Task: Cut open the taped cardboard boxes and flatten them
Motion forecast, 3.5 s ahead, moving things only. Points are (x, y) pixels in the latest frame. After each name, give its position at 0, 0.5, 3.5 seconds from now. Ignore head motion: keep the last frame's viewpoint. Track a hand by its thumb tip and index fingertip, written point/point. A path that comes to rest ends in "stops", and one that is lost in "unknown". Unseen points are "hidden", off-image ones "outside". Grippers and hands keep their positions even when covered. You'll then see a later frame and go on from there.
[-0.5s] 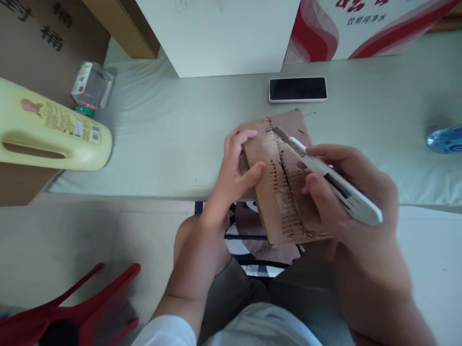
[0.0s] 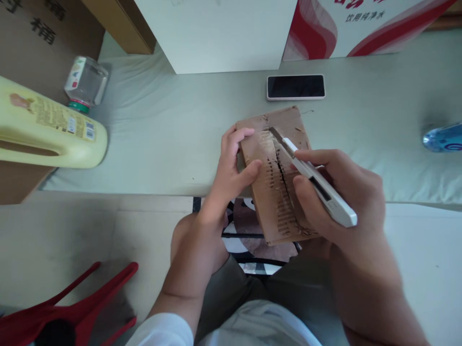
brown cardboard box: (280, 175) (279, 176) (264, 182)
white utility knife: (315, 178) (311, 177) (341, 153)
left hand: (260, 168)/(251, 133) (259, 168)/(250, 134) (219, 149)/(212, 138)
right hand: (296, 179)/(291, 164) (292, 178)/(287, 164) (314, 161)/(323, 145)

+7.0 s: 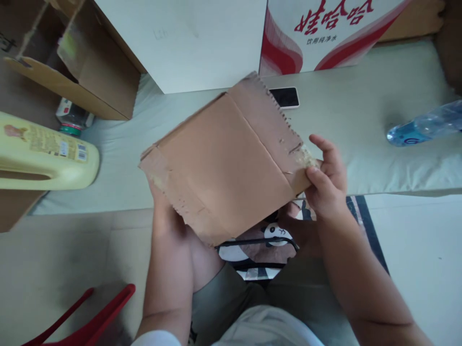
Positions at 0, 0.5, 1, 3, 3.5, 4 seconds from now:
brown cardboard box: (227, 161) (244, 181) (262, 200) (248, 147) hidden hidden

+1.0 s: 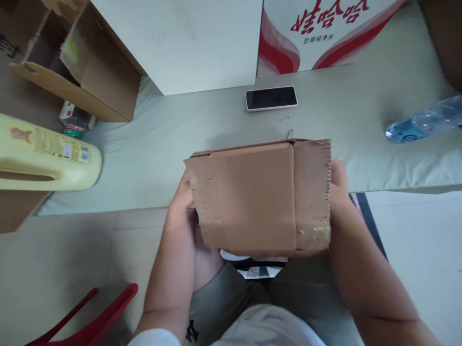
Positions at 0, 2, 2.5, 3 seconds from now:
brown cardboard box: (260, 198) (245, 146) hidden hidden
left hand: (213, 170)/(205, 173) (164, 146)/(187, 145) (188, 147)/(204, 151) (189, 143)/(206, 150)
right hand: (295, 169)/(303, 175) (289, 157)/(302, 170) unknown

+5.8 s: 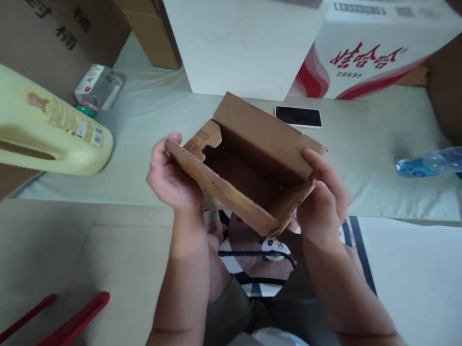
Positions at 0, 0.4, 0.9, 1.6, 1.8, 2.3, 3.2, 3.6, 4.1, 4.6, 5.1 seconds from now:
brown cardboard box with yellowish tape: (244, 163) (261, 162) (258, 170) (260, 170) (261, 170) (258, 171) (256, 173) (257, 173) (258, 174) (259, 174) (262, 174)
left hand: (145, 161)/(167, 144) (186, 148)/(206, 153) (220, 145)/(206, 134) (217, 143)/(213, 138) (215, 144)/(210, 139) (218, 144)/(215, 140) (211, 150)/(223, 139) (212, 151)/(220, 137) (211, 150)/(224, 144) stops

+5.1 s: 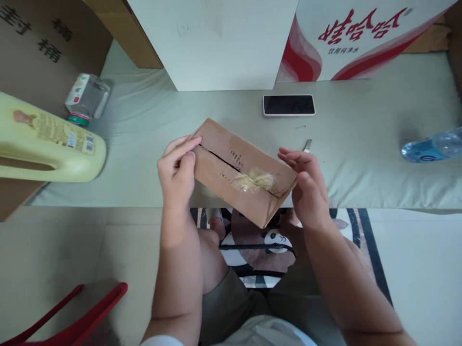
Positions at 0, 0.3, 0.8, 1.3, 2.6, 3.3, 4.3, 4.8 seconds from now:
brown cardboard box with yellowish tape: (243, 172) (226, 172) (215, 133) (237, 114) (227, 163) (226, 164) (237, 169) (255, 181)
white utility knife: (307, 147) (307, 147) (307, 147) (307, 147) (307, 147) (307, 147) (309, 165) (313, 154)
left hand: (189, 153)/(200, 140) (169, 155)/(177, 141) unknown
right hand: (298, 171)/(285, 160) (290, 162)/(275, 166) (277, 200)/(257, 168) (275, 201)/(265, 165) (263, 192)/(255, 180) (263, 191)/(254, 181) (295, 182)/(298, 174) (311, 179)/(306, 157)

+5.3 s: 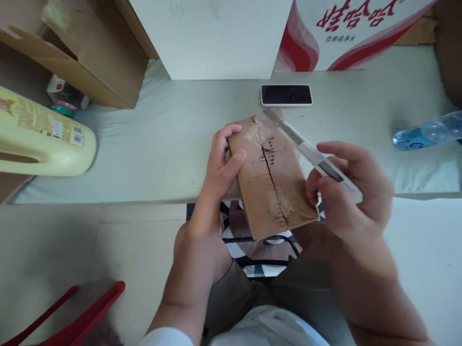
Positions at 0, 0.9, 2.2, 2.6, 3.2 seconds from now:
white utility knife: (307, 147) (293, 165) (299, 180) (307, 184) hidden
left hand: (243, 155)/(237, 130) (246, 155)/(241, 130) (244, 154)/(240, 132) (236, 158)/(228, 122) (240, 153)/(229, 122)

